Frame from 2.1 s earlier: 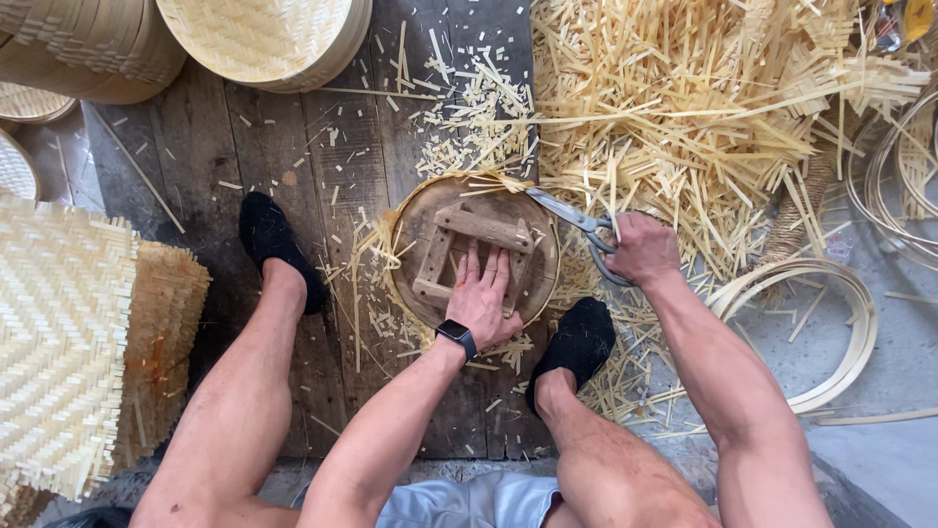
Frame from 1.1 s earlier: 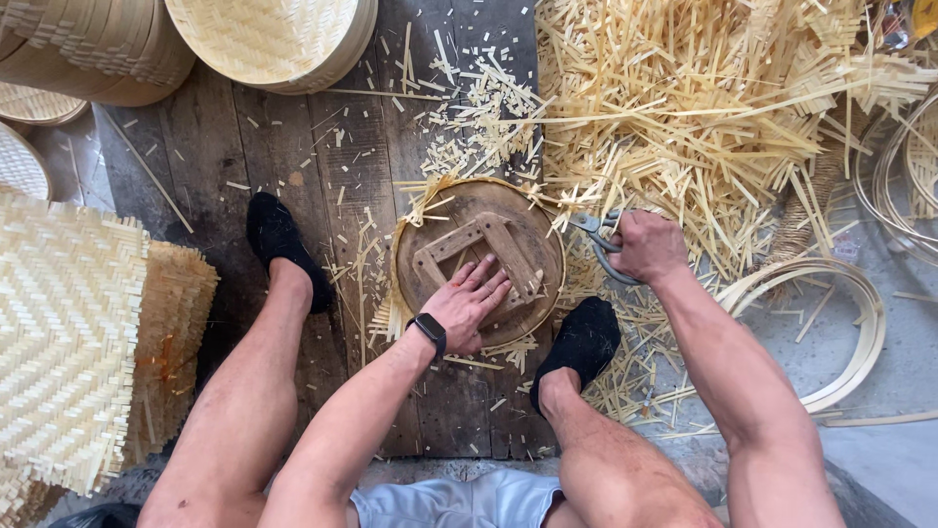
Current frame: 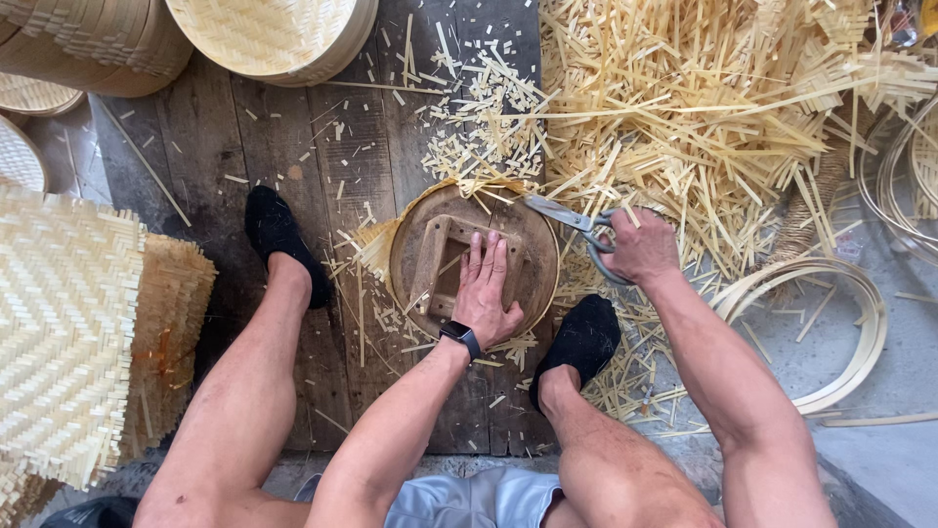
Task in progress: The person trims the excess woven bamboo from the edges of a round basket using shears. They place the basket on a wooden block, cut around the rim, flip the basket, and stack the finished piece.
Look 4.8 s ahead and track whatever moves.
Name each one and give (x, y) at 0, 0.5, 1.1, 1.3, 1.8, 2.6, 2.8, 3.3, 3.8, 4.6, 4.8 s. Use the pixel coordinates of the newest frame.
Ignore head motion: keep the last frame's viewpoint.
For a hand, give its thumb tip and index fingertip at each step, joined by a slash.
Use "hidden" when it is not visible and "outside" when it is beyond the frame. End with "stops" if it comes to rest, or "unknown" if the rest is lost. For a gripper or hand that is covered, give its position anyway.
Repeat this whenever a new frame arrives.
metal shears: (583, 226) (584, 229) (574, 222) (577, 233) (559, 214) (573, 220) (570, 220) (564, 222) (553, 217) (657, 204) (657, 204)
left hand: (514, 305)/(499, 238) (501, 319)/(512, 253) (488, 323)/(515, 262) (475, 324)/(514, 273) (534, 294)/(485, 240) (514, 324)/(509, 253) (504, 330)/(507, 262) (479, 335)/(504, 276) (464, 332)/(502, 288) (497, 194)/(496, 186) (495, 196)/(493, 187)
right hand: (600, 237)/(620, 224) (603, 238)/(619, 230) (580, 247)/(610, 220) (598, 231)/(604, 225) (590, 227)/(598, 213) (589, 236)/(614, 217) (598, 223)/(607, 218) (581, 238)/(601, 219) (582, 234)/(596, 217) (544, 252)/(552, 246) (542, 254)/(548, 254)

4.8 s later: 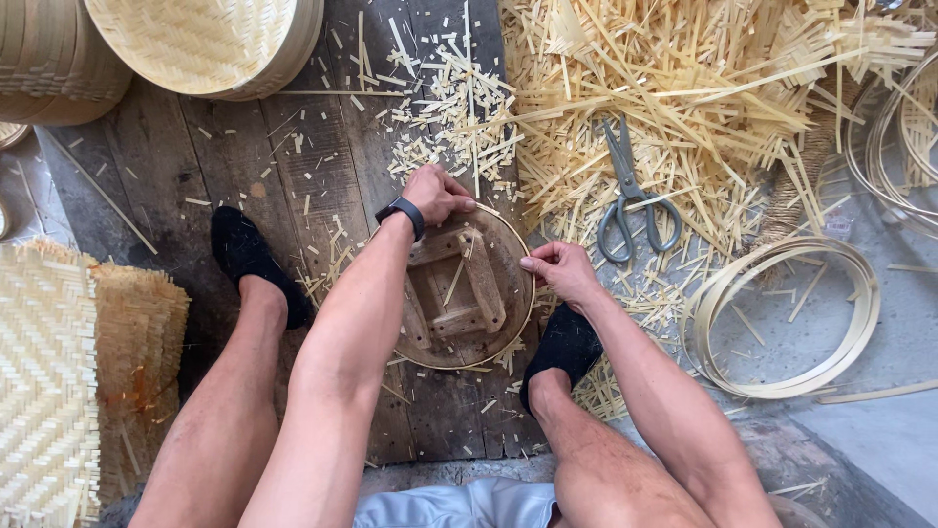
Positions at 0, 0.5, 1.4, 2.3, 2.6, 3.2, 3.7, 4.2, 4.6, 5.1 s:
round wooden mold block: (454, 285) (452, 282) (468, 281) (470, 246) (459, 260) (522, 295) (506, 295) (477, 272) (453, 254) (453, 254)
round woven bamboo basket: (454, 285) (447, 288) (454, 296) (463, 262) (445, 289) (376, 387) (364, 258) (443, 276) (424, 253) (271, 16)
left hand: (470, 204)/(467, 194) (405, 205)/(395, 228) (393, 315)/(403, 325) (455, 323)/(449, 326) (443, 325)/(432, 324) (401, 311)/(393, 258) (238, 196)/(273, 242) (392, 208)/(364, 193) (521, 309)/(522, 276) (339, 145)/(362, 128)
right hand: (523, 262)/(530, 260) (530, 282)/(537, 284) (547, 307)/(552, 295) (555, 277)/(556, 276) (542, 268)/(559, 252) (621, 263)/(553, 235) (563, 273)/(524, 263) (566, 305)/(562, 302) (568, 301)/(563, 302) (572, 300)/(568, 296)

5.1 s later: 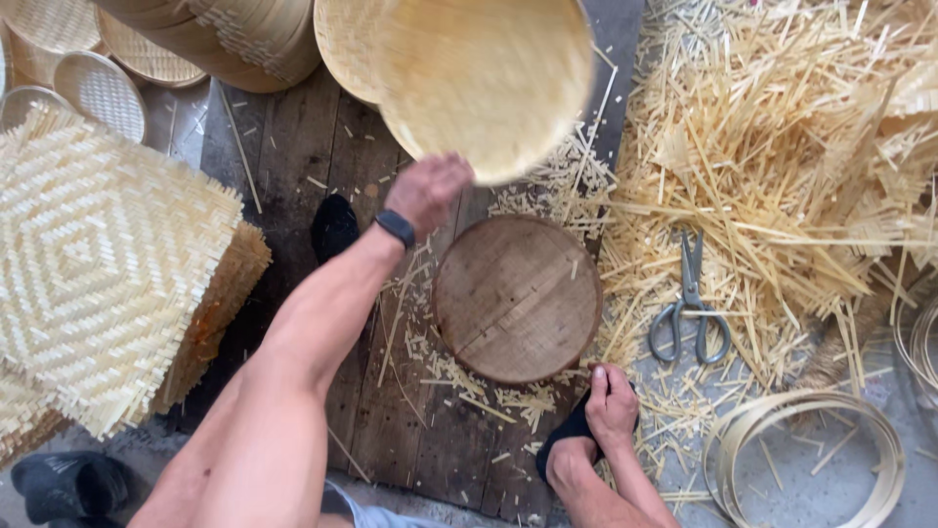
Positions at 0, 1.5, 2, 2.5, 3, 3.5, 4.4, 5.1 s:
round woven bamboo basket: (484, 73) outside stops
square woven bamboo mat: (95, 264) (131, 259) (276, 229) (424, 199) (522, 300) (518, 295) (522, 306) (533, 329)
left hand: (441, 178)/(466, 171) (270, 252)/(202, 193) (374, 285)/(356, 251) (371, 296)/(383, 254) (474, 309)/(444, 276) (445, 288)/(432, 283) (503, 349)/(500, 349) (528, 379)/(526, 379)
right hand: (600, 369)/(596, 365) (600, 356)/(596, 354) (610, 347)/(608, 348) (614, 340)/(601, 340) (588, 326)/(592, 313) (592, 335)/(596, 328) (524, 348)/(530, 305) (525, 353)/(531, 306)

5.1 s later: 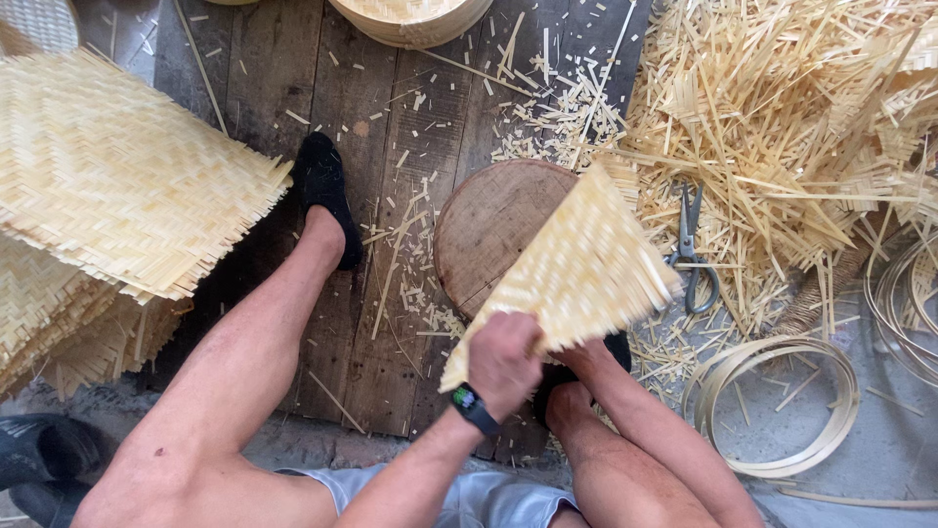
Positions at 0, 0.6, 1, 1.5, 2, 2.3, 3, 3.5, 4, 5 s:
square woven bamboo mat: (572, 276) (517, 246) (524, 242) (545, 228) stops
bamboo rim hoop: hidden hidden hidden (809, 378) (866, 385) outside (685, 208) (677, 373) (683, 425) (626, 240)
left hand: (536, 332)/(536, 332) (436, 245)/(414, 242) (516, 294)/(515, 222) (525, 287)/(517, 214) (531, 279)/(522, 208) (545, 272)/(531, 200) (494, 127)/(518, 163) (609, 226)/(625, 251) (615, 195)/(618, 295) (468, 138)/(510, 165)
right hand: (519, 308)/(529, 261) (515, 305)/(527, 252) (578, 266)/(593, 234) (733, 344)/(738, 345) (814, 369)/(813, 359) outside outside/(937, 112) (667, 258)/(740, 215) (599, 276)/(681, 267) (859, 201)/(857, 163)

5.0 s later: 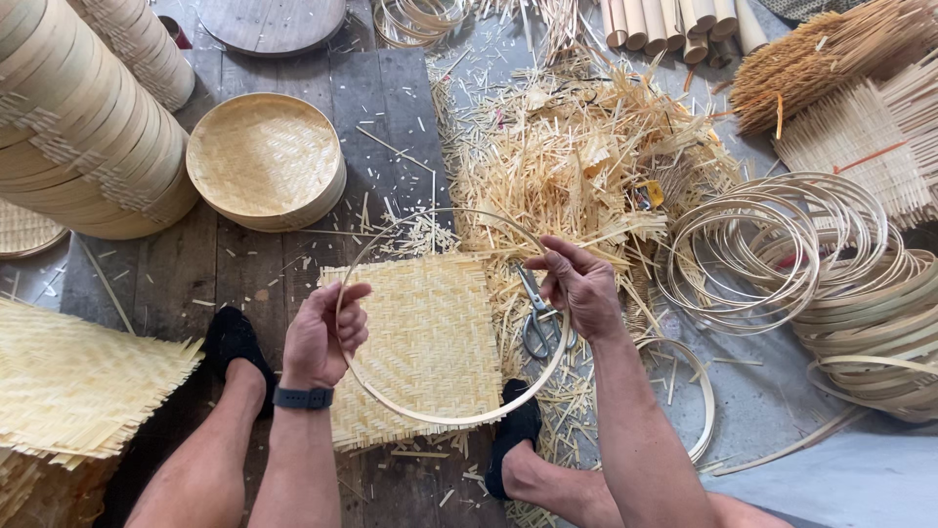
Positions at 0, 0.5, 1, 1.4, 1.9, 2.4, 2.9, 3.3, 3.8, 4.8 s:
square woven bamboo mat: (413, 349) (413, 349) (413, 349) (413, 349) (413, 349) (413, 349) (413, 349) (413, 349) (413, 349) (440, 319)
bamboo rim hoop: (451, 315) (448, 324) (421, 285) (422, 306) (422, 352) (423, 353) (414, 354) (416, 349) (418, 355) (436, 335)
left hand: (330, 282)/(362, 291) (331, 277)/(343, 297) (300, 281)/(317, 296) (319, 301)/(329, 304) (348, 370)/(338, 358) (347, 372)/(339, 367) (348, 361)/(340, 356) (353, 357)/(343, 351) (354, 367)/(331, 351) (420, 271)/(418, 273)
right hand: (554, 254)/(545, 238) (523, 280)/(516, 253) (530, 284)/(522, 255) (510, 306)/(512, 290) (492, 349)/(496, 336) (494, 349)/(496, 339) (485, 339)/(489, 333) (487, 331)/(491, 324) (487, 331)/(492, 323) (439, 269)/(443, 277)

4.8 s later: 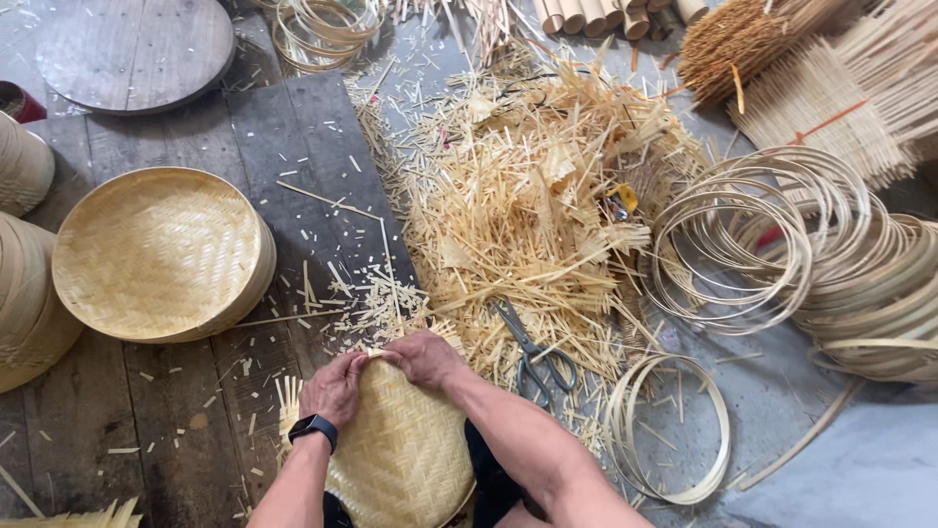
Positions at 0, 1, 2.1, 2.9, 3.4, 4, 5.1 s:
metal shears: (532, 353) (532, 353) (532, 353) (532, 353) (532, 353) (532, 353) (523, 446)
round wooden mold block: hidden hidden hidden hidden (383, 456) (393, 491) (394, 509)
square woven bamboo mat: (393, 440) (392, 442) (380, 467) (377, 478) (380, 499) (388, 488) (393, 502)
bamboo rim hoop: (393, 440) (392, 442) (381, 467) (378, 476) (394, 504) (393, 492) (394, 509)
left hand: (362, 359)/(361, 357) (358, 353)/(340, 351) (301, 451)/(277, 454) (267, 479)/(284, 486) (232, 484)/(272, 473) (386, 512)/(321, 499) outside/(417, 469)
right hand: (385, 358)/(392, 363) (389, 344)/(395, 337) (456, 399)/(462, 389) (459, 438)/(468, 425) (509, 400)/(470, 401) (423, 481)/(424, 431) (527, 492)/(533, 474)

